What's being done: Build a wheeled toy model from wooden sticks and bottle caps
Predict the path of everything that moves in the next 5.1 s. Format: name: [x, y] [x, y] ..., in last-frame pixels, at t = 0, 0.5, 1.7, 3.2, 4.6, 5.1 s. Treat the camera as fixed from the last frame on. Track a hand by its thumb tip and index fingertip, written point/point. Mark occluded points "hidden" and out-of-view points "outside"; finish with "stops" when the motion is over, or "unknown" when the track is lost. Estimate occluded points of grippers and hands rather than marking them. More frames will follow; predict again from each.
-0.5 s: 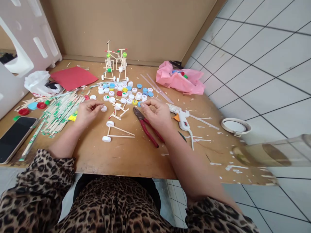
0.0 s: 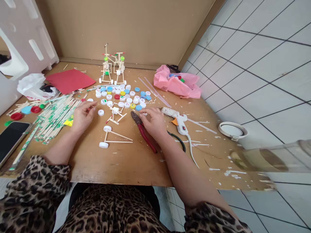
stick fork with white bottle-cap wheel: [116, 110] [116, 110] [116, 110] [116, 110] [124, 97] [114, 98]
white bottle cap: [101, 113] [101, 112] [109, 103] [109, 103] [109, 103] hidden
left hand: [94, 107]/[98, 104] [101, 111]/[104, 107] [101, 113]/[103, 114] [99, 115]/[98, 114] [103, 113]/[106, 113] [98, 101]/[103, 103]
right hand: [140, 113]/[136, 114] [126, 106]/[119, 103] [145, 109]/[141, 105] [144, 111]/[142, 109] [126, 99]/[122, 99] [118, 102]/[111, 93]

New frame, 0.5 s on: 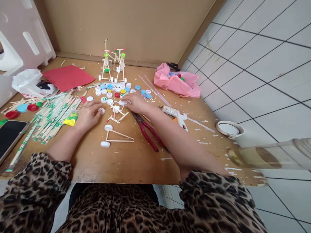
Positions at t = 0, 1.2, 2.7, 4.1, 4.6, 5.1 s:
stick fork with white bottle-cap wheel: [117, 108] [117, 108] [117, 108] [125, 95] [116, 97] [106, 102]
white bottle cap: [102, 111] [109, 102] [109, 102] [109, 102] hidden hidden
left hand: [101, 110]/[104, 106] [101, 112]/[103, 113] [99, 113]/[98, 112] [103, 111]/[106, 112] [99, 100]/[104, 101] [105, 104]/[105, 101]
right hand: [126, 104]/[119, 101] [146, 108]/[141, 103] [145, 109]/[142, 107] [127, 98]/[123, 98] [119, 101]/[112, 92] [111, 110]/[103, 97]

